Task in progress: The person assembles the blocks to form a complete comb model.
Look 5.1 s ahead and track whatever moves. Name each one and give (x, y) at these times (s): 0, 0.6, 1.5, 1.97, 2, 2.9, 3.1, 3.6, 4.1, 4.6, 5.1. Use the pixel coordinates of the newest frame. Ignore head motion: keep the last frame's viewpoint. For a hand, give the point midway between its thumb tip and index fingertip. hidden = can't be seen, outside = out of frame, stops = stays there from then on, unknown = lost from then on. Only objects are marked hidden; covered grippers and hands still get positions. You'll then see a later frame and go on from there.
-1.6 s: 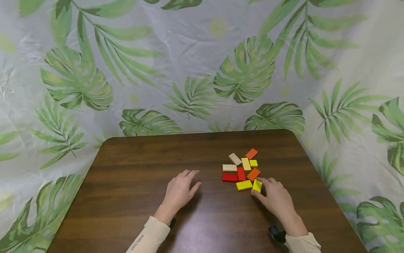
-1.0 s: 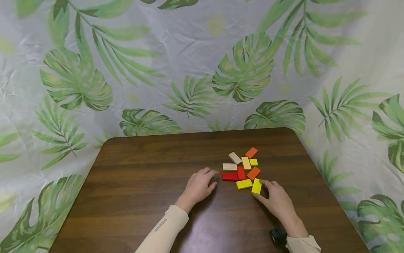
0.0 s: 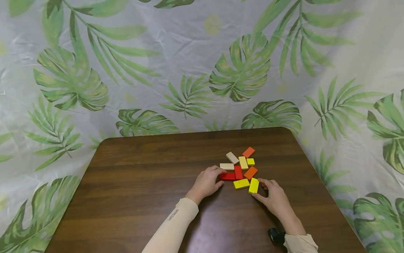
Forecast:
red rectangular block: (227, 176) (226, 178) (211, 183) (212, 185) (212, 185) (208, 180) (199, 170) (188, 163) stops
left hand: (229, 177) (226, 177) (214, 183) (216, 185) (216, 184) (212, 180) (203, 170) (192, 163) stops

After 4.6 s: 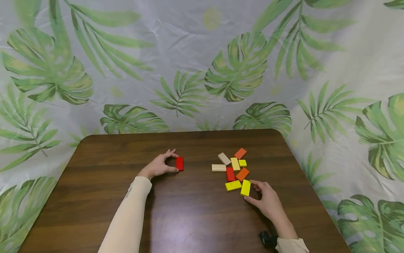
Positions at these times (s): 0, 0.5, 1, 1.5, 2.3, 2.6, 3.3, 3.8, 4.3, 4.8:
yellow rectangular block: (246, 188) (246, 188) (247, 188) (243, 180) (213, 178) (204, 179) (189, 179) (184, 178) stops
right hand: (250, 188) (250, 188) (252, 188) (249, 180) (220, 178) (210, 180) (195, 179) (190, 178) stops

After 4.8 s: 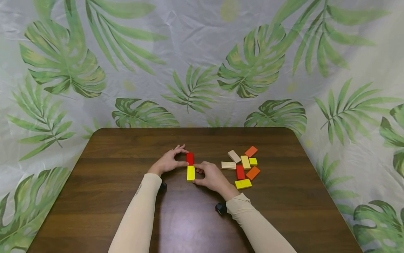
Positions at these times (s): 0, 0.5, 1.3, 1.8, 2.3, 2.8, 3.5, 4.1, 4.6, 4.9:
right hand: (197, 173) (196, 173) (196, 173) (195, 172) (195, 172) (196, 172) (196, 172) (199, 174) (225, 172) (240, 173)

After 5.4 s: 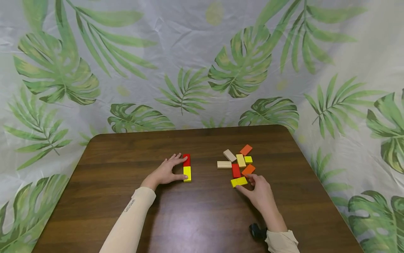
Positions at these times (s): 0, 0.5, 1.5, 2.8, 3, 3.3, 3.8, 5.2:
yellow rectangular block: (239, 182) (239, 182) (239, 181) (242, 183) (242, 183) (242, 183) (242, 184) (211, 181)
right hand: (245, 181) (245, 182) (243, 182) (247, 185) (248, 185) (248, 186) (248, 185) (217, 182)

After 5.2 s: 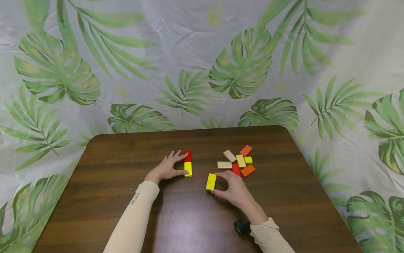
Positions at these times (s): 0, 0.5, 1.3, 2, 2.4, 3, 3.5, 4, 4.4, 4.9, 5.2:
yellow rectangular block: (211, 182) (197, 185) (192, 185) (190, 183) stops
right hand: (217, 182) (203, 185) (198, 184) (197, 183) (196, 183) (195, 182) (195, 182) (195, 183) (195, 183) (199, 182) (214, 171)

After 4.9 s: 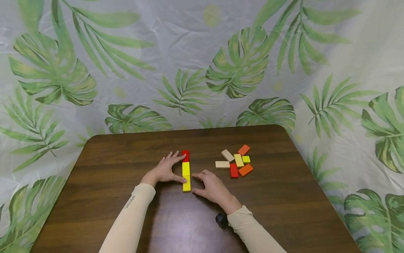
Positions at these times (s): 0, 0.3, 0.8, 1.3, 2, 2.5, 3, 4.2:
right hand: (197, 182) (212, 171) (242, 159) (250, 159) (251, 159) stops

